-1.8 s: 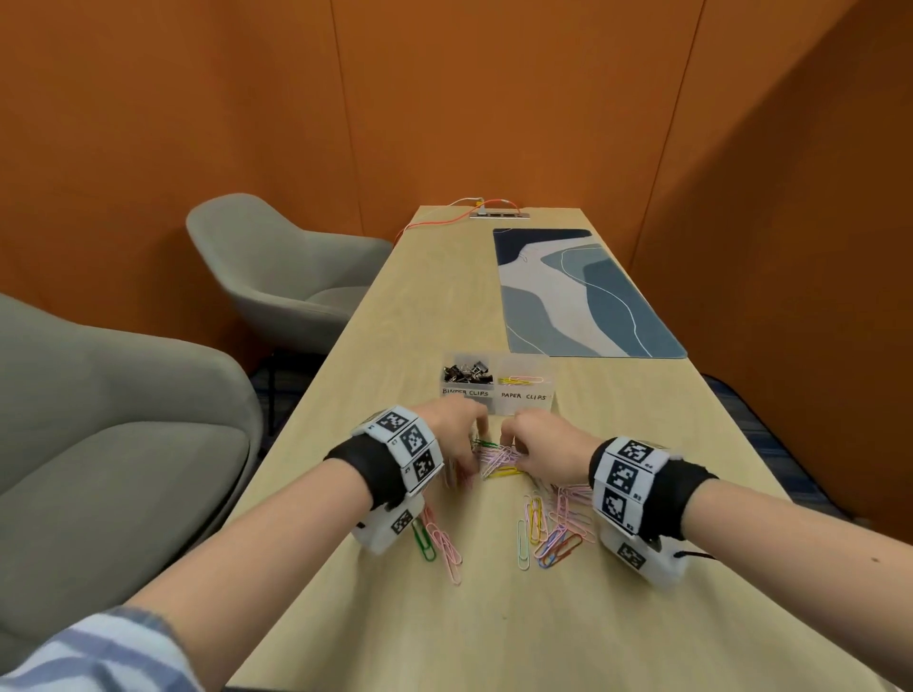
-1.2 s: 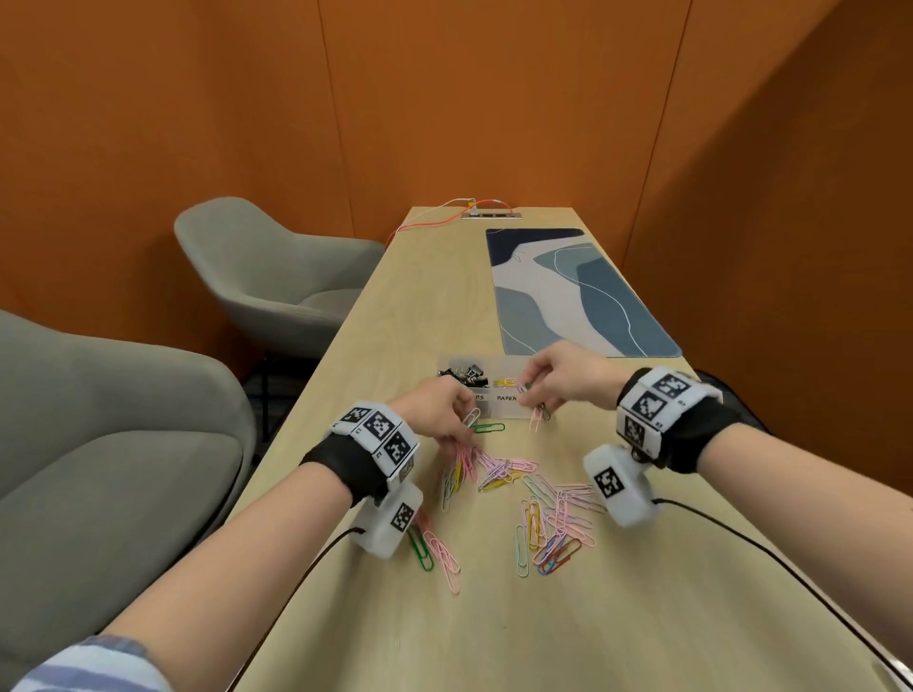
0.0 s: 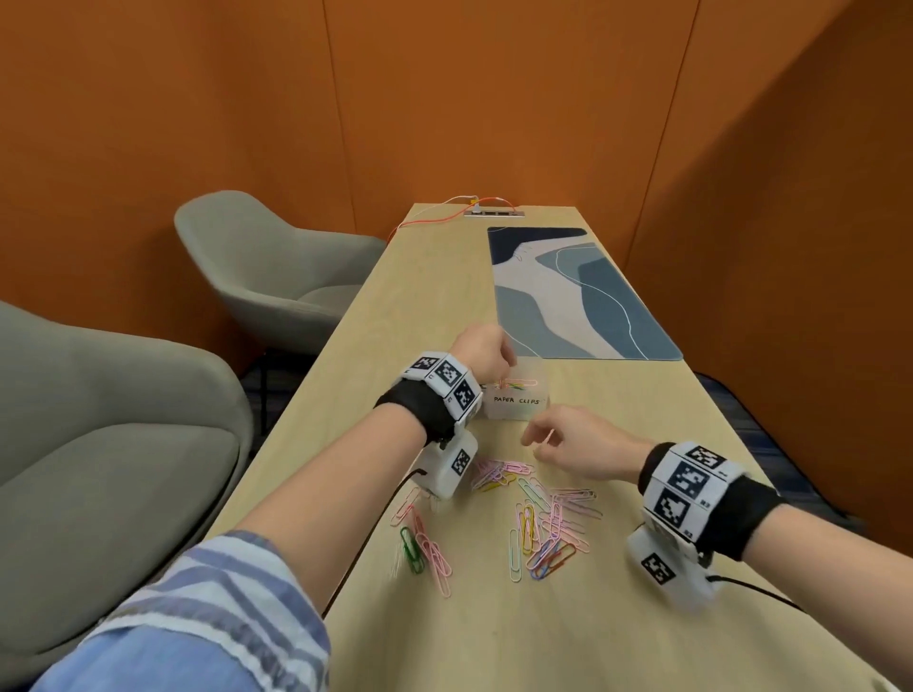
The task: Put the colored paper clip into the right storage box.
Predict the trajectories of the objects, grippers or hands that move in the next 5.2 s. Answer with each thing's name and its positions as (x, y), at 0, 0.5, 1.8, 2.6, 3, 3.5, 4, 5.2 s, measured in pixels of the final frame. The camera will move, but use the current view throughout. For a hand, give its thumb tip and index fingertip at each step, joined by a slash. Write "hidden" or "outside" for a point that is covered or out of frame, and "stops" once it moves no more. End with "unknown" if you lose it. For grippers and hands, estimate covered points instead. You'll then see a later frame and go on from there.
left hand: (500, 367)/(512, 362) (448, 490)/(454, 431) (485, 428)/(487, 421) (513, 357)/(523, 363) (495, 485)/(489, 452) (480, 493)/(489, 476) (480, 480)/(490, 474) (494, 450)/(499, 434)
right hand: (538, 444)/(523, 439) (504, 466)/(469, 460) (566, 514)/(539, 485) (570, 493)/(540, 483) (552, 479)/(540, 476) (539, 366)/(517, 370) (542, 490)/(509, 468) (544, 460)/(541, 457)

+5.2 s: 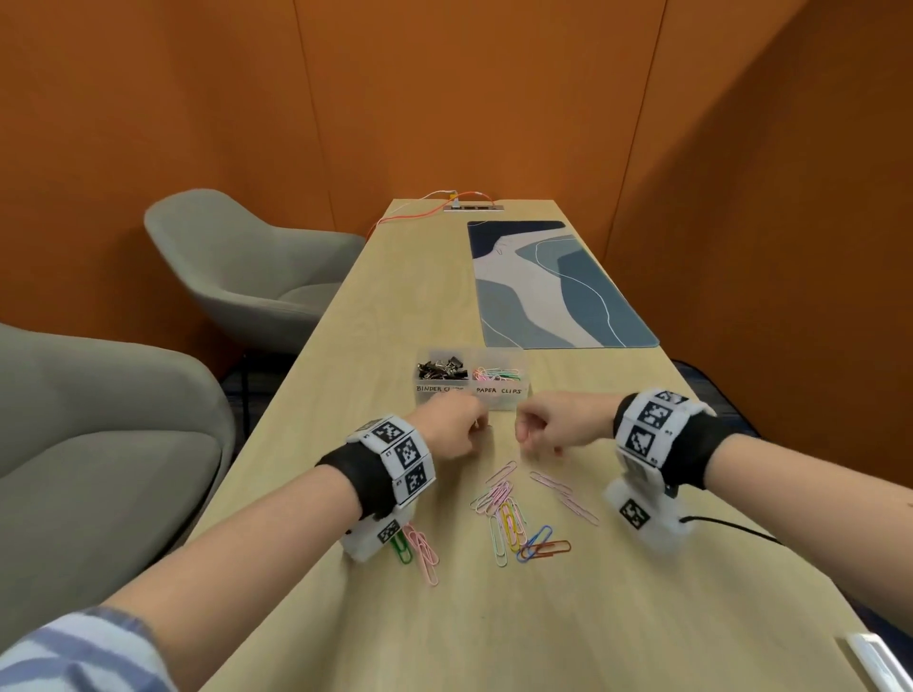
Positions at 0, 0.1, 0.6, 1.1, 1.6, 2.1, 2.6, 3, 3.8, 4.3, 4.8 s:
light pink paper clips: (578, 508) (578, 508) (578, 508) (578, 508) (578, 508) (578, 508) (569, 501) (555, 496) (500, 375) hidden hidden
yellow paper clip: hidden hidden hidden hidden (499, 499) (490, 471) (490, 471) (490, 471) (490, 471) (487, 475) (463, 467)
left hand: (477, 440)/(482, 424) (474, 436)/(481, 431) (468, 433)/(482, 427) (511, 508)/(506, 461) (485, 468)/(493, 452) (481, 465)/(483, 456) (486, 421)/(492, 414) (500, 355)/(505, 353) (468, 457)/(488, 436) (473, 468)/(483, 462) (408, 464)/(405, 457)
right hand: (527, 447)/(524, 445) (523, 417)/(519, 412) (503, 359)/(495, 355) (547, 496)/(534, 473) (530, 475)/(527, 465) (507, 363)/(498, 354) (576, 512)/(571, 488) (568, 488)/(566, 487) (512, 355)/(495, 351) (518, 471)/(508, 463) (524, 456)/(514, 456)

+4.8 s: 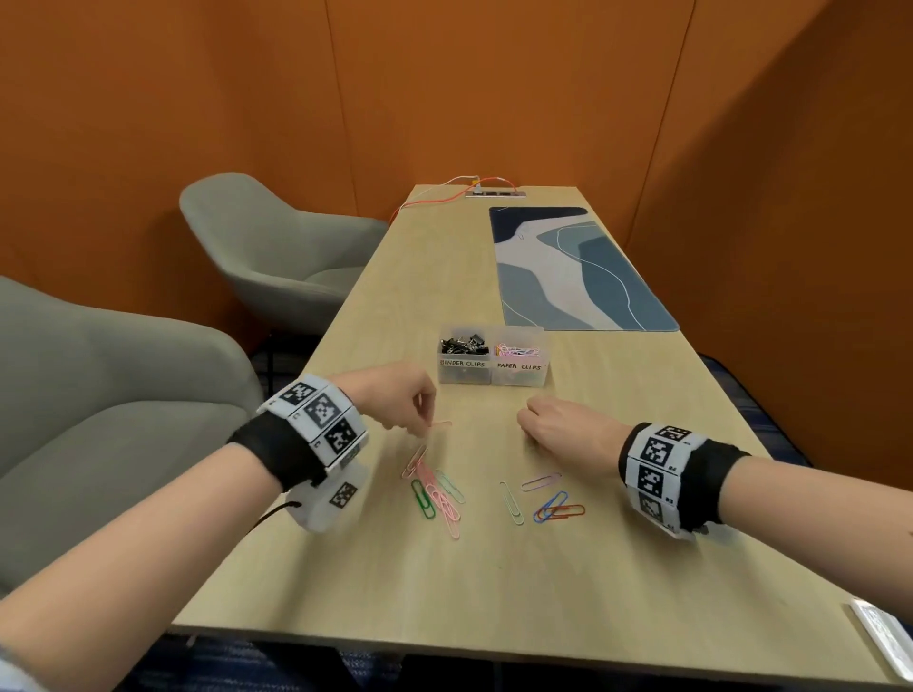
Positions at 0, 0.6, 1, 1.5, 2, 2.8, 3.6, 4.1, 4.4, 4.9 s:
dark green paper clip: (422, 498) (422, 498) (422, 498) (422, 498) (422, 498) (437, 472) (515, 325) (537, 348) stops
blue and red paper clips: (558, 509) (558, 509) (558, 509) (558, 509) (558, 509) (550, 512) (547, 453) (528, 325) hidden hidden
bunch of pink paper clips: (444, 507) (444, 507) (444, 507) (444, 507) (444, 507) (444, 507) (444, 507) (444, 507) (450, 510) (468, 478)
yellow paper clip: (486, 430) (461, 423) (446, 418) (534, 320) (523, 344) hidden hidden hidden hidden hidden
left hand: (432, 430)/(430, 423) (416, 432)/(424, 430) (433, 427)/(440, 418) (512, 325)/(517, 317) (466, 400)/(475, 386) (428, 482)/(440, 457) (516, 342)/(505, 334) (490, 358)/(488, 362) (441, 514)/(469, 467) (458, 483)/(457, 467)
right hand: (542, 427)/(532, 428) (544, 426)/(528, 427) (552, 479)/(542, 483) (556, 462)/(543, 463) (554, 453)/(533, 451) (545, 499)/(515, 470) (556, 457)/(559, 453) (541, 321)/(531, 319) (509, 373)/(504, 378) (513, 489)/(516, 481)

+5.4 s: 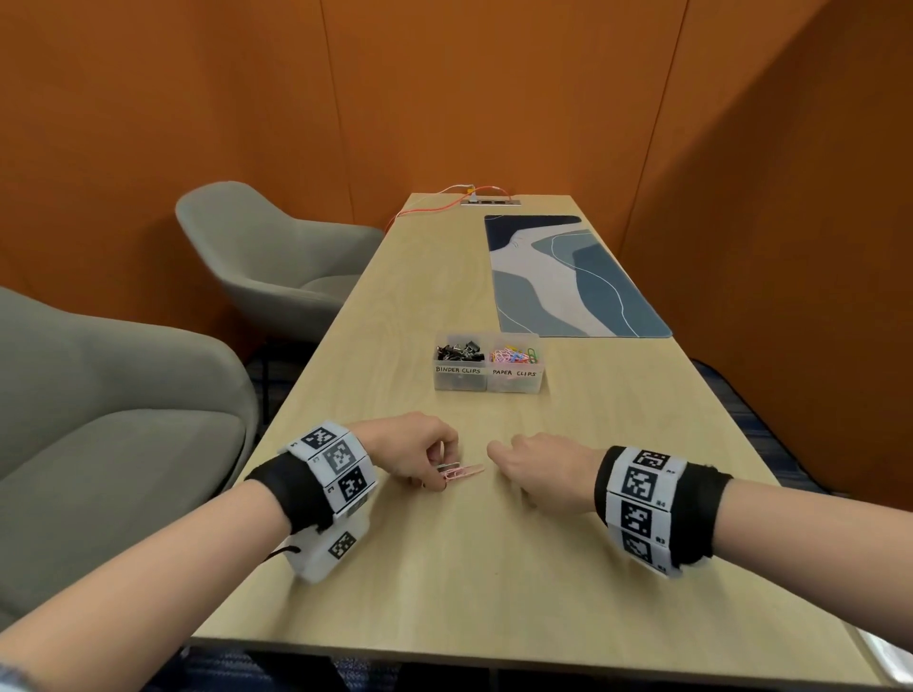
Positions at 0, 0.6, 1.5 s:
bunch of pink paper clips: (459, 471) (456, 439) (516, 354)
left hand: (443, 487)/(451, 468) (448, 451)/(446, 442) (497, 313)/(495, 324)
right hand: (532, 474)/(508, 457) (542, 481)/(545, 466) (551, 419)/(534, 414)

